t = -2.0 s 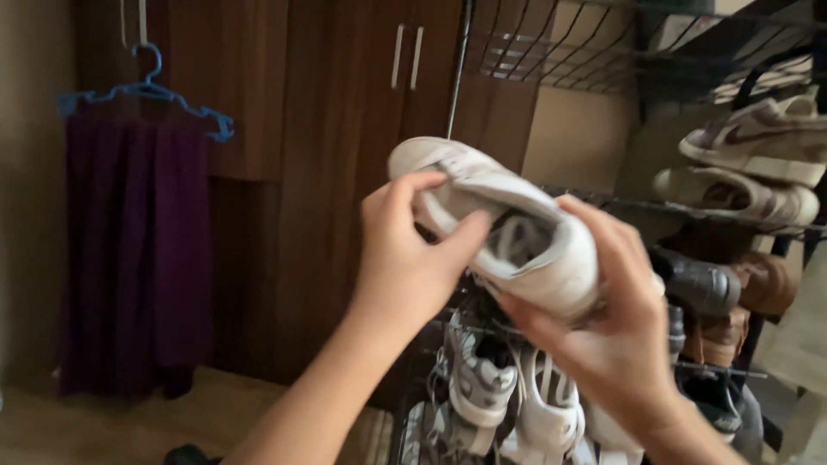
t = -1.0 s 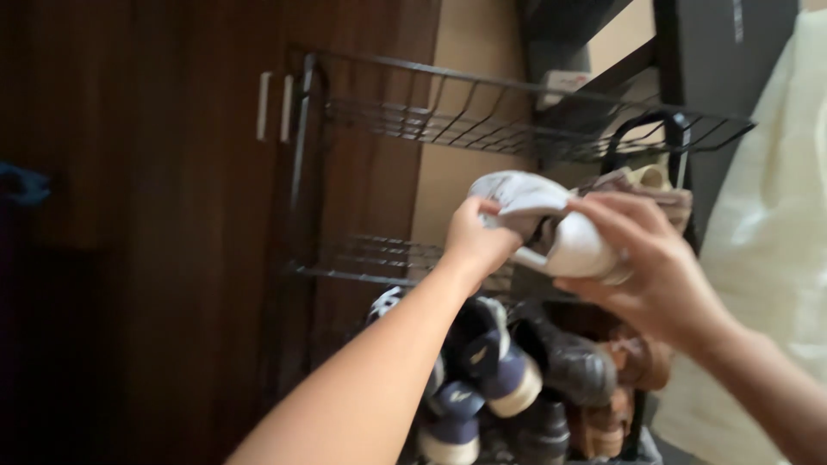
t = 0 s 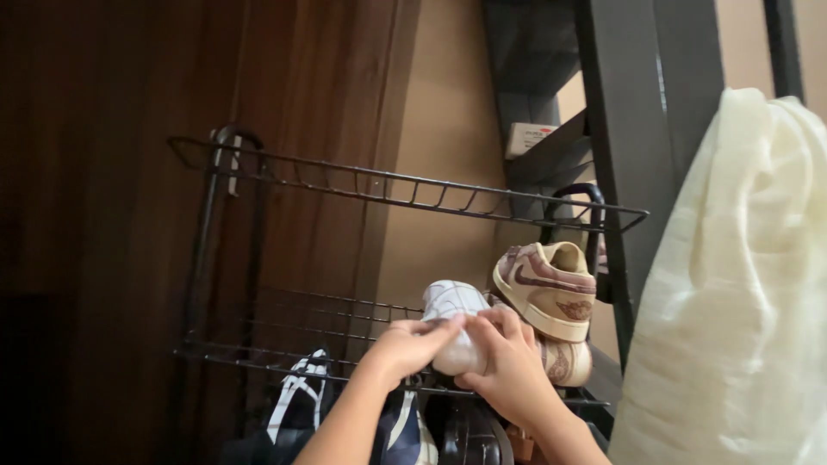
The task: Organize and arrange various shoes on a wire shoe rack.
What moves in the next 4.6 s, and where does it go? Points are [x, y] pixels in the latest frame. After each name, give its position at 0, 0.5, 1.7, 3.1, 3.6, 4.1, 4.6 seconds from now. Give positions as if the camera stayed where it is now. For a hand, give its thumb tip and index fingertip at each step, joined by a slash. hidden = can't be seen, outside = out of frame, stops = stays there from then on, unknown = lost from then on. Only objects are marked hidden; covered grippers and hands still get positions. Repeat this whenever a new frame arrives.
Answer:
white sneaker: [455, 325] [474, 316] [499, 308] stops
left hand: [455, 315]/[438, 339] [467, 318]/[452, 316] [73, 349]/[92, 330] outside outside outside outside
right hand: [467, 382]/[461, 312] [485, 343]/[478, 316] [77, 357]/[130, 315] outside outside outside outside

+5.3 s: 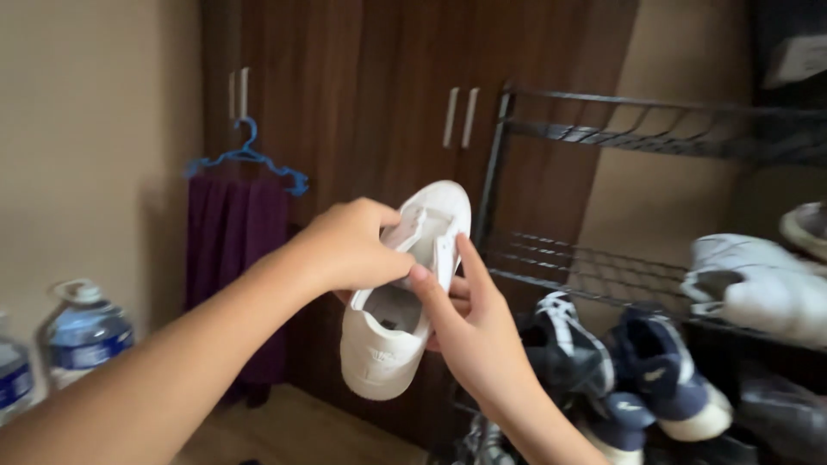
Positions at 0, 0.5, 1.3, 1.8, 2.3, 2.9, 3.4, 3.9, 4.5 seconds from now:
white sneaker: [406, 291] [682, 233] outside outside outside [806, 174] stops
left hand: [414, 268]/[399, 222] [675, 231]/[623, 183] outside/[796, 207] outside/[784, 199] outside/[771, 200] [590, 217]/[547, 176] [324, 267]/[299, 235] [221, 415]/[213, 384] outside
right hand: [414, 266]/[462, 242] [702, 201]/[670, 170] outside outside outside [595, 182]/[589, 177] [318, 249]/[333, 238] [214, 401]/[228, 391] outside

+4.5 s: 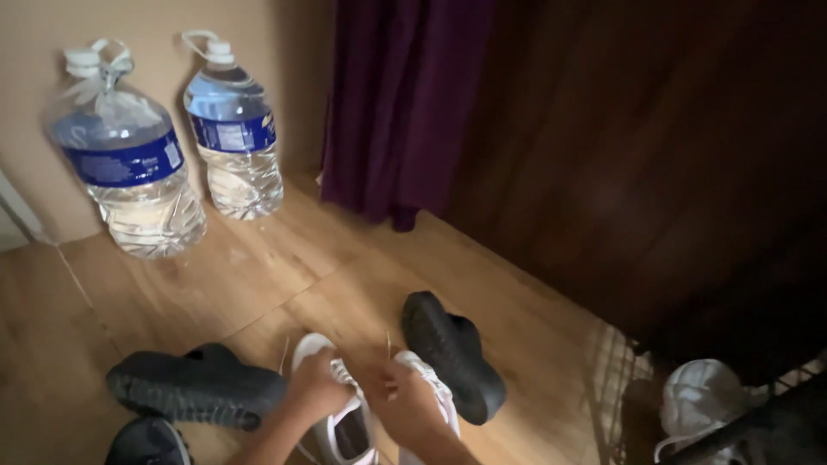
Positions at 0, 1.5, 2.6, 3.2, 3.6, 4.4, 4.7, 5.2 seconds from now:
white sneaker with pink heel: [333, 403] [359, 281] hidden hidden hidden hidden hidden hidden
left hand: [356, 388]/[341, 354] [352, 281]/[331, 249] unknown
right hand: [366, 383]/[371, 366] [338, 332]/[371, 304] unknown

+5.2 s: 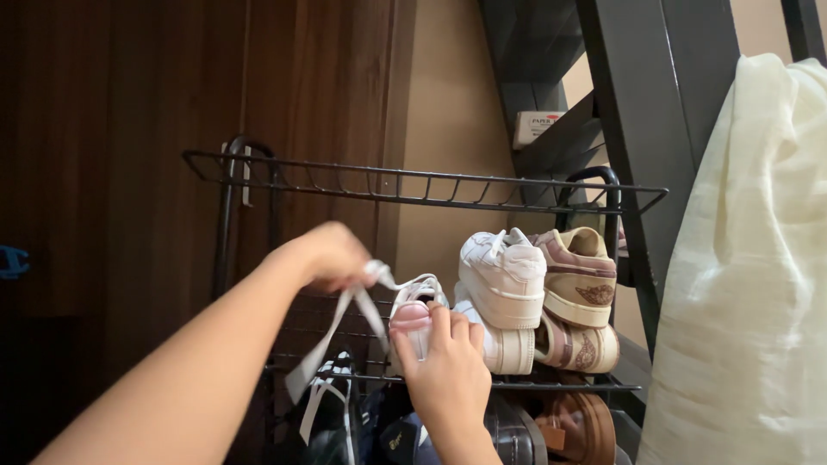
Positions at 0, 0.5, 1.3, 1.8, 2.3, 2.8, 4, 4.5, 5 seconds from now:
white sneaker with pink heel: [416, 323] [421, 328] [428, 314] [437, 309] [418, 332] [377, 311] stops
left hand: [369, 284]/[361, 283] [440, 284]/[419, 295] [427, 318]/[423, 305] [441, 323]/[440, 302] [413, 322]/[369, 288] [193, 360]/[169, 322] outside outside outside
right hand: [396, 334]/[430, 306] [397, 333]/[432, 307] [401, 343]/[436, 313] [416, 339]/[447, 308] [427, 326]/[450, 296] [188, 356]/[229, 320] outside outside outside

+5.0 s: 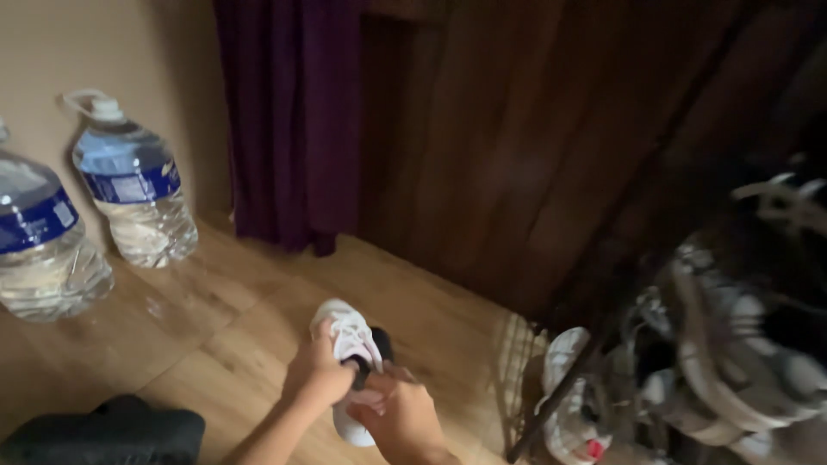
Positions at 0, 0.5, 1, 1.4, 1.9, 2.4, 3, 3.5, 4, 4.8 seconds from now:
white sneaker with pink heel: [349, 368] [424, 234] outside hidden hidden hidden hidden hidden hidden outside
left hand: [350, 366]/[328, 320] [416, 228]/[380, 185] outside unknown
right hand: [351, 414]/[364, 397] [451, 295]/[466, 282] unknown

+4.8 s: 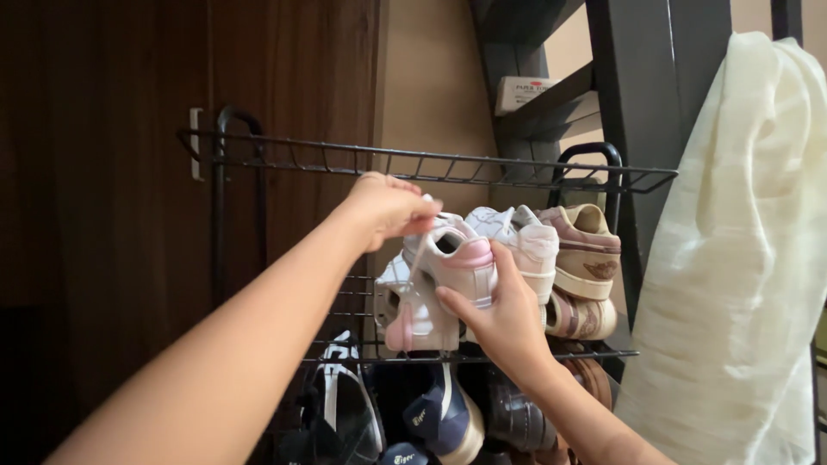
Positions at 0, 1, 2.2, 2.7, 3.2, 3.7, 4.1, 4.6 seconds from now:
white sneaker with pink heel: [413, 313] [415, 318] [427, 333] [427, 333] [431, 331] [445, 324] stops
white sneaker with pink heel: [452, 258] [437, 229] [425, 259] [447, 262] [440, 262] [462, 255] stops
left hand: [437, 203]/[423, 198] [413, 304]/[389, 286] [402, 283]/[382, 250] [437, 244]/[427, 220] [416, 274]/[397, 282] [434, 277]/[390, 270] [430, 292]/[393, 269] [436, 295]/[387, 280]
right hand: [440, 292]/[476, 243] [433, 265]/[463, 213] [416, 294]/[469, 244] [436, 306]/[474, 248] [440, 300]/[471, 250] [461, 304]/[504, 240] [477, 291]/[489, 230] [471, 275]/[478, 236]

